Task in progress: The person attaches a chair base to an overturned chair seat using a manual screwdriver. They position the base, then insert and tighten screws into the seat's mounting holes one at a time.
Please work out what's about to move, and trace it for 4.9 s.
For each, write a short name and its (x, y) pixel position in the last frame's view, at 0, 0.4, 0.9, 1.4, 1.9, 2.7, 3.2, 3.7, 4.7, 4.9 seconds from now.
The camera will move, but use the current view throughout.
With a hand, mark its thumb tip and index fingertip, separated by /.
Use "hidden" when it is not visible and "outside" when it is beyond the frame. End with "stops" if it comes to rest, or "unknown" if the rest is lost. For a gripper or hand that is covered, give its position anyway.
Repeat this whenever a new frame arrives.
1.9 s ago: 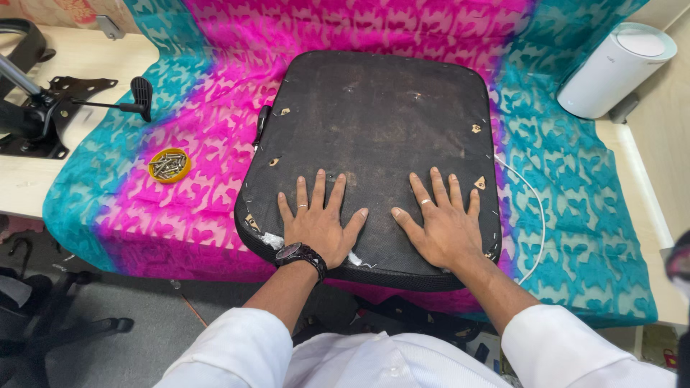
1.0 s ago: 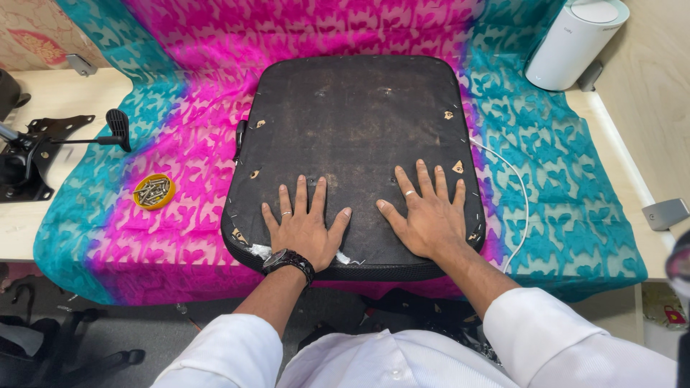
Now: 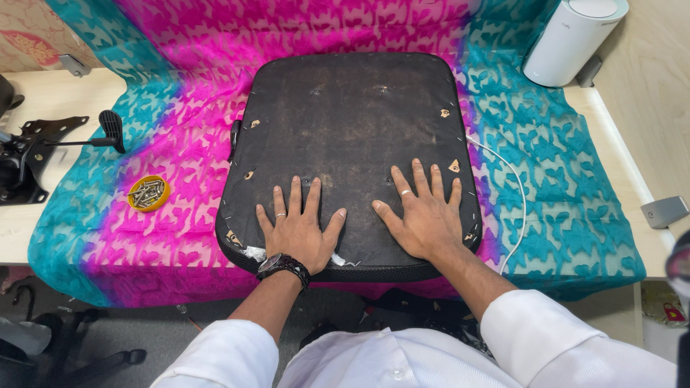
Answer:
black-handled screwdriver: (234, 142) (234, 142) (234, 142) (234, 142) (234, 142) (234, 142) (234, 142) (234, 142) (214, 143) (225, 149)
left hand: (342, 213)/(314, 181) (343, 213)/(314, 181) (342, 213)/(313, 180) (341, 214)/(312, 182) (341, 215)/(311, 182) (306, 212)/(298, 206) (245, 188)/(247, 186) (219, 167)/(222, 170) (217, 145)/(213, 158) (221, 150)/(222, 161)
right hand: (375, 206)/(397, 171) (376, 205)/(397, 172) (375, 205)/(396, 170) (375, 206)/(395, 171) (374, 207)/(395, 171) (317, 209)/(342, 172) (255, 209)/(271, 169) (238, 187)/(266, 156) (245, 180)/(274, 156) (245, 154)/(269, 152)

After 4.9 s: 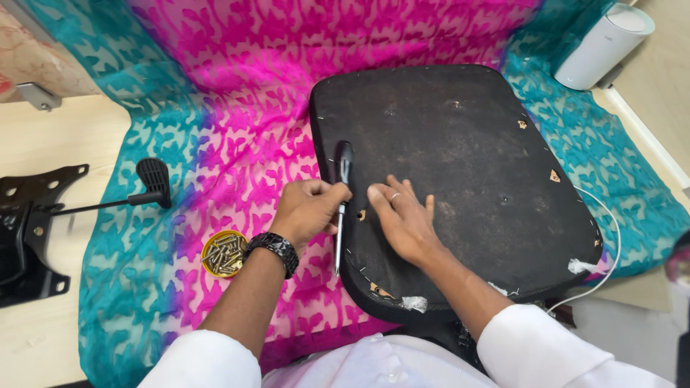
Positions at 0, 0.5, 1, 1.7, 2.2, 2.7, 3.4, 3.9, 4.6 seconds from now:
black-handled screwdriver: (343, 189) (403, 223) (397, 233) (393, 236) (364, 221) (344, 204) (346, 210) (343, 211) (356, 212)
chair base with gas lift and mounting plate: (13, 226) (13, 226) (13, 226) (13, 226) (13, 226) outside outside outside (12, 191)
left hand: (347, 191)/(343, 202) (385, 227)/(378, 234) (364, 255)/(337, 245) (368, 261)/(338, 248) (204, 235)/(202, 234) (21, 208)/outside outside outside outside
right hand: (372, 191)/(376, 183) (398, 197)/(387, 216) (391, 214)/(377, 225) (378, 223)/(378, 229) (340, 213)/(353, 220) (328, 211)/(351, 210) (324, 211)/(350, 214) (324, 212)/(348, 212) (337, 223)/(350, 217)

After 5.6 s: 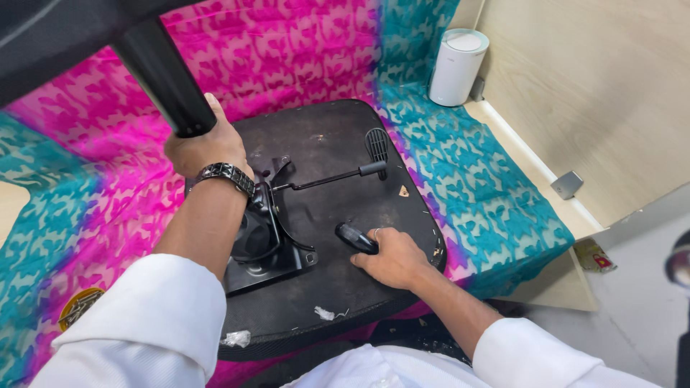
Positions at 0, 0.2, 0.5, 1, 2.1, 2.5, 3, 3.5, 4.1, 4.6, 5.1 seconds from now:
chair base with gas lift and mounting plate: (229, 172) (240, 170) (243, 167) (242, 166) (246, 164) (248, 164) (247, 167) (253, 172) (259, 177) stops
left hand: (207, 92)/(207, 115) (218, 94)/(223, 119) (234, 101)/(216, 117) (221, 73)/(197, 78) (237, 76)/(221, 79) (239, 79)/(229, 84) (241, 86)/(228, 89) (248, 92)/(243, 94) (256, 94)/(248, 97) stops

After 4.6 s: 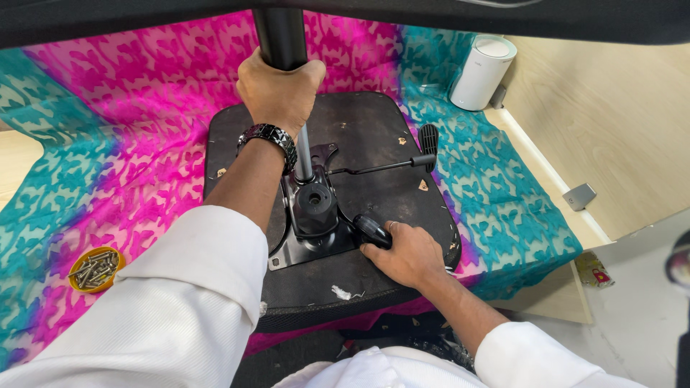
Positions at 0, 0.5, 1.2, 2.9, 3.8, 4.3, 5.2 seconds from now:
black-handled screwdriver: (382, 238) (381, 236) (436, 169) hidden (391, 136) (356, 187) (358, 191)
chair base with gas lift and mounting plate: (302, 153) (301, 151) (301, 149) (300, 136) (294, 145) (291, 156) (294, 144)
left hand: (312, 67)/(300, 69) (312, 67)/(300, 66) (310, 64)/(295, 64) (289, 61)/(284, 67) (295, 73)/(274, 68) (304, 115)/(279, 103) (293, 199)/(274, 176)
right hand: (365, 250)/(385, 245) (365, 247)/(384, 239) (414, 164)/(420, 187) unknown

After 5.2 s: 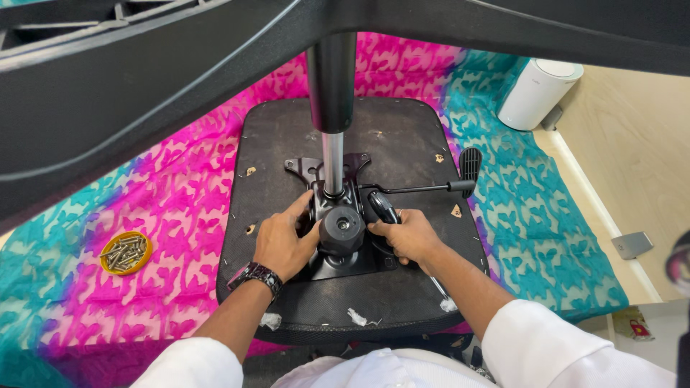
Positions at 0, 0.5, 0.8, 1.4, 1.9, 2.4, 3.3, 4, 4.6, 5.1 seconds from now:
black-handled screwdriver: (391, 220) (388, 225) (389, 229) (391, 222) (390, 211) (394, 199) (392, 63) (395, 63) (386, 52) (390, 125)
chair base with gas lift and mounting plate: (333, 164) (333, 165) (334, 166) (339, 156) (348, 149) (345, 148) stops
left hand: (325, 221)/(309, 193) (326, 261)/(306, 225) (325, 259)/(307, 227) (329, 246)/(314, 216) (332, 237)/(320, 210) (342, 242)/(322, 210) (343, 237)/(321, 206) (343, 241)/(321, 211) (340, 240)/(318, 211) (345, 236)/(321, 209)
right hand: (371, 227)/(381, 233) (367, 236)/(373, 243) (368, 242)/(373, 244) (368, 228)/(378, 237) (372, 218)/(377, 227) (373, 197)/(383, 204) (326, 65)/(338, 46) (337, 70)/(343, 56) (349, 61)/(351, 51) (368, 28)/(378, 33)

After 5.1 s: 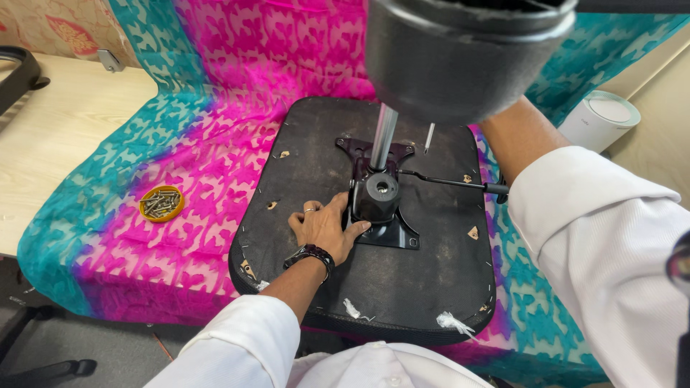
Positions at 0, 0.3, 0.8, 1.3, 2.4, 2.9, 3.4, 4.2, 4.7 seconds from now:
black-handled screwdriver: (432, 127) (436, 113) (463, 132) (422, 215) stops
left hand: (368, 227)/(350, 198) (367, 220)/(350, 191) (366, 218)/(346, 188) (367, 238)/(346, 191) (356, 240)/(337, 201) (356, 239)/(338, 205) (357, 239)/(339, 204) (357, 237)/(338, 206) (349, 248)/(327, 211)
right hand: (430, 33)/(438, 39) (435, 37)/(442, 46) (436, 102)/(438, 106) (405, 221)/(417, 222) (408, 226)/(414, 226) stops

